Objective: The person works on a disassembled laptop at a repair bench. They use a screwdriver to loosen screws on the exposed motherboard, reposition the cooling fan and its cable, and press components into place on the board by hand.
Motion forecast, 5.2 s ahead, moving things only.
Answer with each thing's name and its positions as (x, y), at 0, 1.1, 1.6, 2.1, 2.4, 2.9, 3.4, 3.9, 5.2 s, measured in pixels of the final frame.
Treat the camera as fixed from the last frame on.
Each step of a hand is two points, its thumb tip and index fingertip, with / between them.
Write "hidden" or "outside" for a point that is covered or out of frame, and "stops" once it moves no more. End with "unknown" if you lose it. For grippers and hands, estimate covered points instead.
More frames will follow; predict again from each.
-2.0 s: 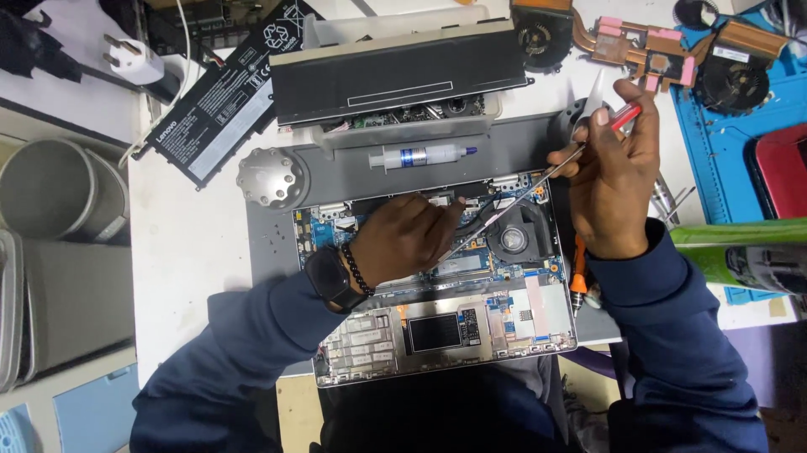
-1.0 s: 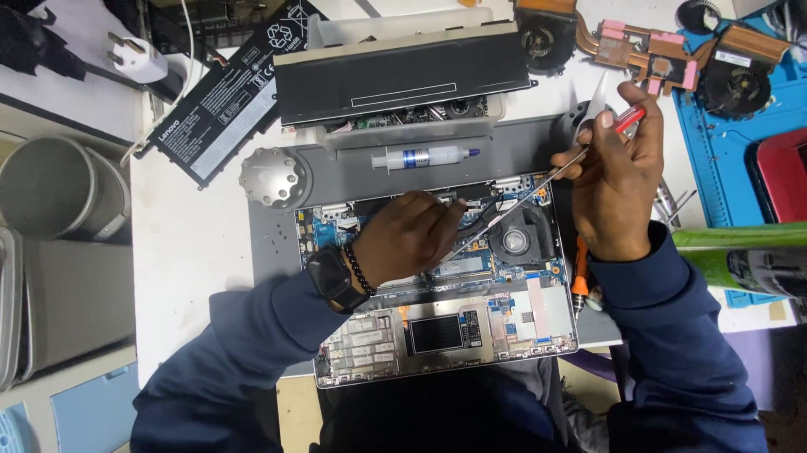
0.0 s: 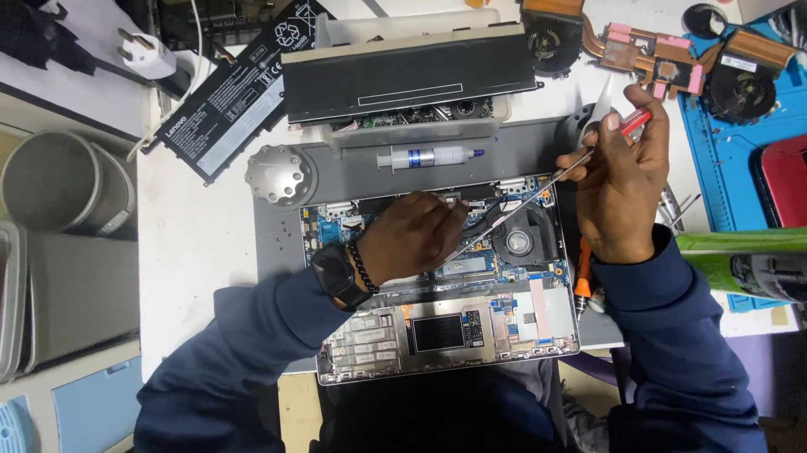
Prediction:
long red-handled screwdriver: (560, 175) (556, 174) (579, 159) (574, 153) (570, 153) (569, 151) (561, 159) stops
left hand: (460, 224)/(464, 206) (330, 347)/(332, 362) (250, 275)/(244, 252) (269, 253)/(266, 227) (256, 250)/(246, 221) (254, 249)/(250, 230) (277, 262)/(264, 234) (277, 262)/(268, 241) (272, 260)/(269, 248)
right hand: (610, 118)/(630, 94) (612, 114)/(627, 97) (638, 109)/(655, 94) (664, 115)/(670, 96) (659, 115)/(665, 97) (656, 112)/(662, 95) (648, 116)/(652, 98) stops

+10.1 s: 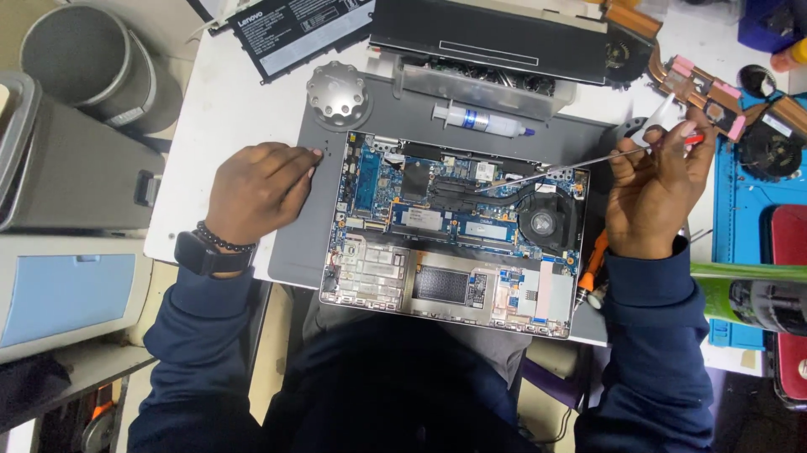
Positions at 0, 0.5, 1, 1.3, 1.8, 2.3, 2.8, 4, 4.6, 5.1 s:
left hand: (310, 167)/(320, 155) (300, 165)/(316, 155) (299, 165)/(316, 152) (298, 166)/(316, 151) (298, 166)/(315, 152) (300, 165)/(316, 153) (298, 166)/(315, 153) (295, 166)/(317, 156) (311, 174)/(319, 163) (379, 251)/(386, 219)

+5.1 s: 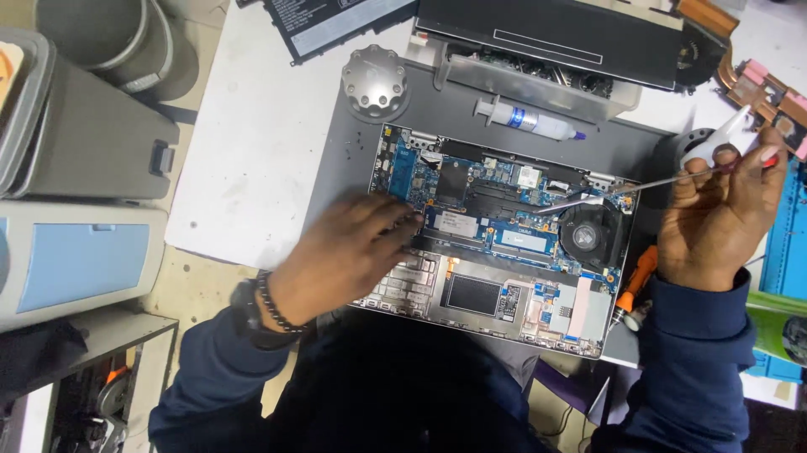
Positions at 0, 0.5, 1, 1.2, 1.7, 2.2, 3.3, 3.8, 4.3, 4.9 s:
long red-handled screwdriver: (662, 181) (661, 183) (687, 182) (686, 181) (680, 187) (624, 189) (585, 303) (492, 283) (514, 292) (514, 292)
left hand: (412, 258)/(422, 225) (414, 238)/(426, 231) (427, 239)/(434, 236) (462, 264)/(468, 260) (509, 216)/(531, 210) (513, 214)/(527, 204) (517, 221)/(532, 205) (527, 184)/(538, 180) (499, 69)/(528, 59) (466, 16)/outside
right hand: (764, 150)/(766, 131) (753, 153)/(761, 130) outside outside (804, 150)/(796, 127) (647, 182)/(696, 117) (607, 324)/(652, 321) (538, 313)/(552, 309) (568, 274)/(583, 244) (565, 223)/(547, 201)

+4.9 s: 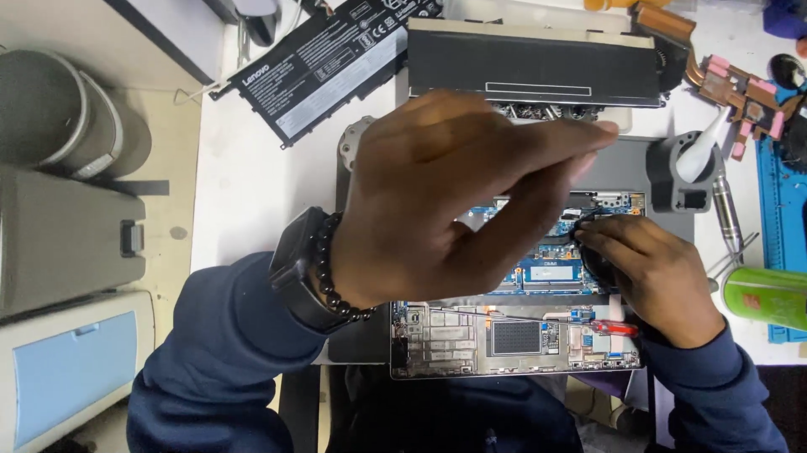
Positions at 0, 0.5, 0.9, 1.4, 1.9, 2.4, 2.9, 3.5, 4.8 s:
thin black cable with connector: (583, 221) (584, 217) (585, 213) (571, 203) (574, 212) (569, 214) (589, 205) (579, 220) (573, 223)
left hand: (572, 161)/(606, 146) (581, 205)/(614, 170) (568, 202)/(573, 193) (549, 239)/(566, 216) (544, 234)/(581, 209) (559, 233)/(569, 218) (547, 253)/(556, 234) (550, 254)/(569, 236) (556, 254)/(577, 230)
right hand: (601, 251)/(578, 233) (609, 245)/(586, 227) (606, 225)/(594, 212) (585, 203)/(586, 202) (601, 203)/(594, 209) (596, 208)/(585, 202) (602, 197)/(605, 181) (596, 226)/(589, 211) (598, 218)/(590, 204)

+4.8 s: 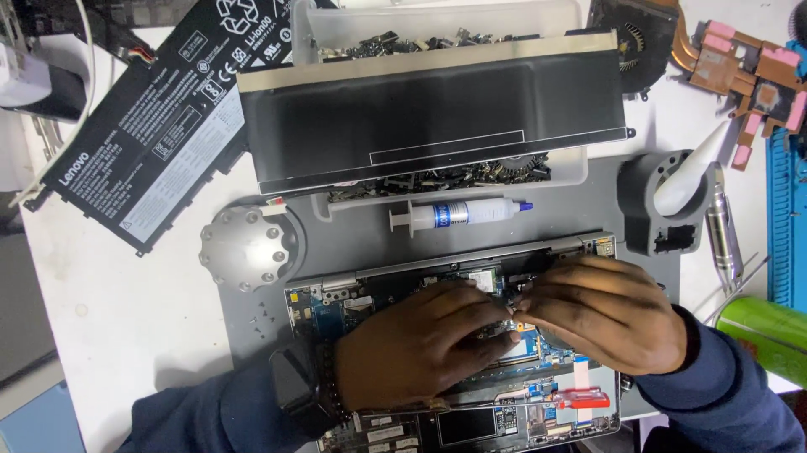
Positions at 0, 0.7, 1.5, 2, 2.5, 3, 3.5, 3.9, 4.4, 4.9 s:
thin black cable with connector: (513, 306) (511, 306) (513, 302) (504, 287) (497, 286) (500, 287) (489, 269) (486, 270) (498, 272) (499, 270)
left hand: (488, 365)/(510, 336) (500, 341)/(512, 322) (499, 317)/(493, 316) (500, 321)/(498, 310) (499, 327)/(496, 316) (490, 308)/(484, 303) (468, 293)/(467, 277) (470, 298)/(470, 267) stops
right hand: (533, 328)/(523, 307) (538, 336)/(525, 319) (534, 328)/(522, 304) (527, 321)/(507, 297) (527, 312)/(501, 291) (530, 308)/(506, 292) (503, 289)/(492, 273) (510, 286)/(503, 268) (524, 284)/(504, 277) (524, 288)/(506, 284)

